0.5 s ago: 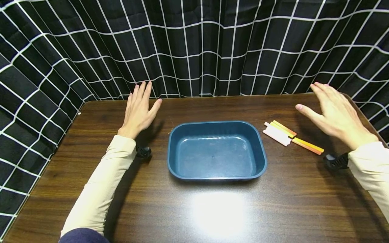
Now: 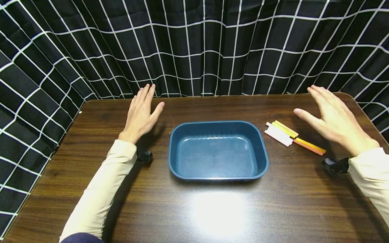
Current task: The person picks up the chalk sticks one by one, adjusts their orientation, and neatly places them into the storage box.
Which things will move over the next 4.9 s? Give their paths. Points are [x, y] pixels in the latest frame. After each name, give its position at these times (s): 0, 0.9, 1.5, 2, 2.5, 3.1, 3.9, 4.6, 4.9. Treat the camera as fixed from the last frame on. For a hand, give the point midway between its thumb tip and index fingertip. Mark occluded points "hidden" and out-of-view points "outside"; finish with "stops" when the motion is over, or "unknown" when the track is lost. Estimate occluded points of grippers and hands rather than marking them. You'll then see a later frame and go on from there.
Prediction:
left hand: [171, 97] [173, 103] [179, 109] [181, 115] [185, 121] [188, 127] [191, 130] stops
right hand: [301, 100] [295, 111] [287, 119] [282, 127] [276, 132] [276, 136] [274, 139] [274, 140] [274, 136]

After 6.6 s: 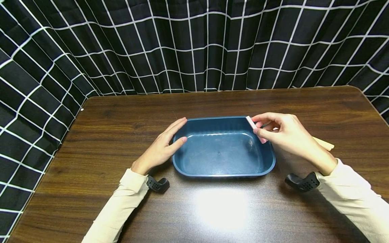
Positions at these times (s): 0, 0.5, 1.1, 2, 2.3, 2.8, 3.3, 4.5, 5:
pink chalk stick: [256, 129] [242, 136] [233, 141] [218, 146] [213, 150] [209, 145] [208, 149] [191, 152] [191, 152]
right hand: [256, 126] [243, 131] [235, 136] [221, 139] [218, 142] [215, 139] [215, 143] [207, 143] [208, 144]

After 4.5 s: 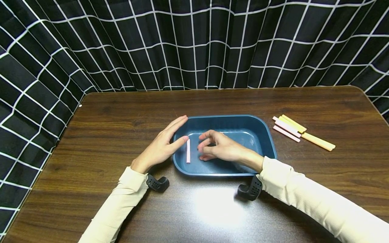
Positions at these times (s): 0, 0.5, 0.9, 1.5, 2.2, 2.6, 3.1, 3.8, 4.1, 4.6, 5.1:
right hand: [208, 142] [208, 143] [214, 138] [223, 138] [239, 129] [249, 123] [261, 117] [272, 118] [275, 120] [275, 125] [279, 127]

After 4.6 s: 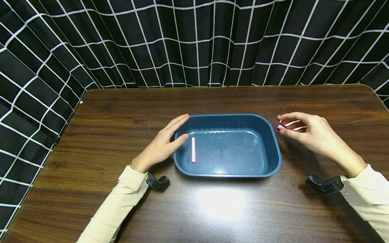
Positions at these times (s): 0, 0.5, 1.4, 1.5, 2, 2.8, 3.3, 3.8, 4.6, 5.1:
pink chalk stick: [291, 134] [291, 134] [290, 136] [290, 136] [290, 135] [289, 127] [280, 128] [267, 128] [242, 136] [234, 138]
right hand: [280, 125] [284, 127] [285, 132] [286, 133] [287, 131] [288, 122] [280, 122] [267, 123] [244, 130] [236, 132]

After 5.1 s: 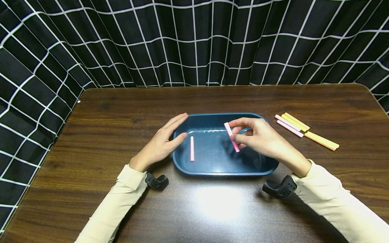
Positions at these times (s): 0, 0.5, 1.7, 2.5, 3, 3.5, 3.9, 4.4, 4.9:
pink chalk stick: [232, 137] [223, 140] [208, 145] [204, 147] [196, 150] stops
right hand: [234, 131] [227, 133] [214, 139] [211, 140] [209, 141] [210, 140] [216, 133] [226, 129] [234, 125]

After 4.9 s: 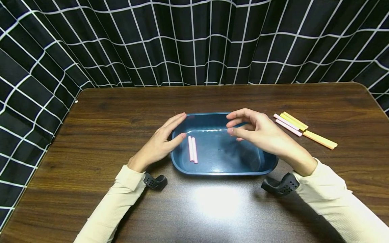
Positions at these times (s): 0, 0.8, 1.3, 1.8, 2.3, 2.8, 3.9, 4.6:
pink chalk stick: [289, 128] [289, 128] [289, 128] [289, 128] [289, 128] [287, 130] [283, 128] [272, 125]
right hand: [232, 124] [255, 116] [268, 116] [276, 119] [280, 124] [279, 128] [279, 124] [271, 120]

